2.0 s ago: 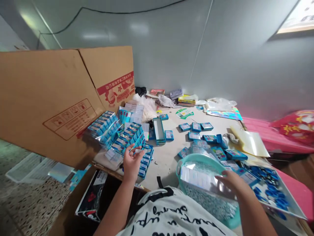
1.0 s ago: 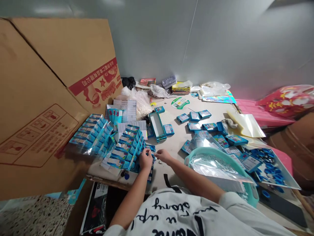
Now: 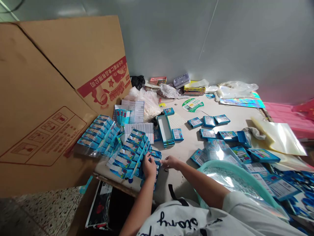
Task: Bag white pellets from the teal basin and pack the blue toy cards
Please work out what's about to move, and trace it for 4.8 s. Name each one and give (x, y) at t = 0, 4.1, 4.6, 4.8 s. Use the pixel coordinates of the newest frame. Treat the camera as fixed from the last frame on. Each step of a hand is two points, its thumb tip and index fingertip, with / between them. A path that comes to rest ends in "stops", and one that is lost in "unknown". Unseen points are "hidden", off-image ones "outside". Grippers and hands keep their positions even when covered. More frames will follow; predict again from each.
white backing card sheet: (240, 190) hidden outside outside
clear plastic bag: (231, 182) (289, 206) (259, 191) (257, 190)
left hand: (151, 158)/(150, 152) outside outside outside

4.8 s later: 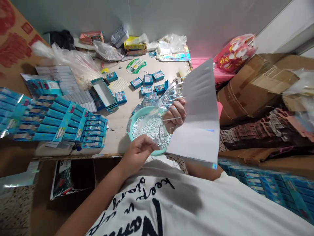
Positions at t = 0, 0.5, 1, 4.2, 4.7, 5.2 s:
white backing card sheet: (199, 118) (205, 104) (253, 93) hidden (146, 132) (149, 139)
clear plastic bag: (157, 117) (147, 107) (152, 122) hidden (106, 94) (83, 101)
left hand: (158, 145)/(154, 148) (147, 145)/(147, 149) (127, 141)/(125, 145) (96, 117)/(83, 122) (99, 77)/(100, 77) (62, 84)/(65, 83)
right hand: (183, 101)/(184, 104) (184, 95)/(186, 100) (207, 84)/(206, 106) unknown

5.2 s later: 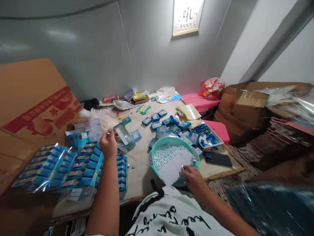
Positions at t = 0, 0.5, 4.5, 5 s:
clear plastic bag: (123, 141) (127, 157) hidden hidden
left hand: (113, 132)/(112, 131) (119, 146)/(118, 145) unknown
right hand: (188, 178)/(179, 175) (180, 170)/(172, 169) unknown

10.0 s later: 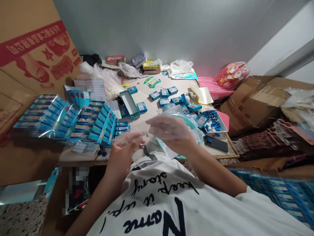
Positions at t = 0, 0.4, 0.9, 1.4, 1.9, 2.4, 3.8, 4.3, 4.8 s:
clear plastic bag: (157, 131) (144, 128) (142, 134) (152, 139) (145, 130) (147, 140) (139, 127) (139, 130) (139, 135)
left hand: (143, 136)/(142, 135) (133, 132)/(130, 130) (115, 145)/(100, 139) (137, 142)/(135, 130) (133, 141)/(137, 134) (139, 144)/(144, 139) (134, 132)/(140, 127) (136, 135)/(139, 133) (138, 140)/(141, 139)
right hand: (150, 130)/(145, 127) (158, 114)/(160, 95) (162, 106)/(168, 112) (151, 124)/(142, 126) (155, 119)/(162, 97) (150, 137)/(145, 141) (143, 133)/(138, 135) (144, 135)/(136, 139) (144, 141)/(139, 145)

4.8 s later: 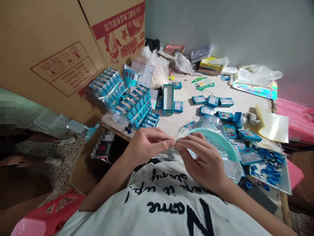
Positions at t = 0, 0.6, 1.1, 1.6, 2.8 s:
clear plastic bag: (178, 139) (173, 144) (173, 144) (172, 144) (170, 147)
left hand: (174, 143)/(177, 143) (168, 151)/(174, 151) (168, 148)/(175, 150) (165, 146)/(172, 144) (168, 147)/(171, 148)
right hand: (178, 147)/(174, 148) (175, 153)/(168, 157) (175, 151)/(170, 154) (173, 148)/(168, 149) (171, 151)/(168, 151)

